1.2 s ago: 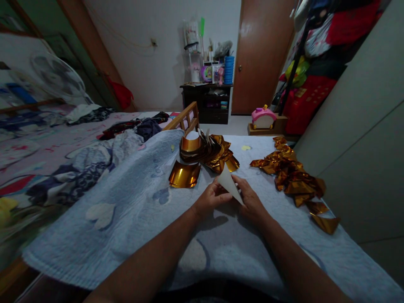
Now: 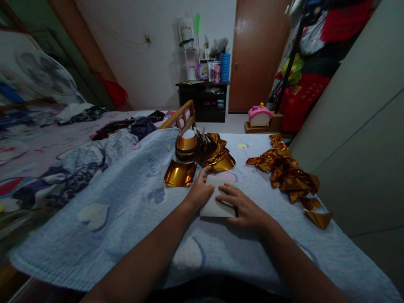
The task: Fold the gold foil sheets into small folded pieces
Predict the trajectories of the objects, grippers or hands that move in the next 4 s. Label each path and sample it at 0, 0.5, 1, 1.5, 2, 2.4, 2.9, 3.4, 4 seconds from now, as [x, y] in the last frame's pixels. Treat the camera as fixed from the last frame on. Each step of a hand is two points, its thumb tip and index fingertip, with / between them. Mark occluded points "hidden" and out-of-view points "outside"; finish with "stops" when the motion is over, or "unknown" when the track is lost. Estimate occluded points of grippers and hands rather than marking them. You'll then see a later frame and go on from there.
gold foil sheet with white backing: [217, 196] [219, 200] [221, 199] [223, 195] [223, 197] [224, 198] [225, 194] stops
left hand: [216, 187]/[212, 169] [215, 191]/[219, 187] [223, 195]/[220, 197] [216, 193]/[216, 193] [217, 194]/[217, 194] [218, 194]/[219, 194] [220, 191]/[219, 183] [224, 188]/[217, 183] [222, 186]/[218, 185]
right hand: [227, 221]/[216, 199] [227, 208]/[222, 211] [229, 196]/[228, 201] [230, 192]/[228, 182] [231, 192]/[229, 183] [232, 192]/[230, 187] [229, 192]/[229, 180] [231, 186]/[230, 184] [234, 185]/[236, 189]

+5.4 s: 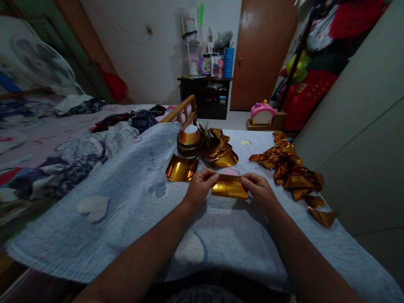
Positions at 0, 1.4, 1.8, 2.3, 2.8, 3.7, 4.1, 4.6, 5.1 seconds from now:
gold foil sheet with white backing: [230, 186] [230, 192] [229, 194] [228, 194] [226, 194] stops
left hand: [220, 176]/[218, 179] [220, 187]/[223, 188] [222, 188]/[225, 193] [228, 197]/[225, 191] [228, 201]/[225, 192] [225, 199]/[224, 191] [227, 203]/[224, 191] [222, 199]/[225, 191] [226, 204]/[226, 190]
right hand: [240, 179]/[239, 184] [241, 185]/[240, 182] [238, 187]/[233, 189] [233, 192]/[235, 190] [231, 193]/[234, 190] [232, 197]/[228, 201] [228, 196]/[224, 191] [234, 197]/[232, 200] [225, 195]/[227, 191]

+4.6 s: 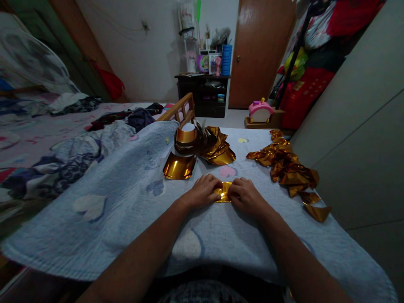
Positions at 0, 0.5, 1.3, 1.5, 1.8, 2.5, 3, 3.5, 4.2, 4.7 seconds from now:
gold foil sheet with white backing: [224, 192] [222, 191] [228, 192] [228, 192] [229, 191] [227, 188] [226, 184] [224, 175] [225, 183] [227, 186]
left hand: [220, 196]/[222, 189] [223, 201]/[223, 188] [223, 203]/[223, 188] [223, 203]/[223, 189] [222, 204]/[223, 188] [224, 202]/[224, 191] [222, 185]/[224, 187] [216, 176]/[218, 178] [221, 189]/[223, 190] [220, 194]/[219, 197]
right hand: [230, 194]/[229, 198] [222, 193]/[224, 189] [236, 198]/[239, 179] [241, 197]/[241, 178] [247, 194]/[240, 178] [231, 194]/[230, 193] [231, 187]/[228, 188] [241, 178]/[237, 180] [234, 190]/[232, 191] [236, 193]/[234, 197]

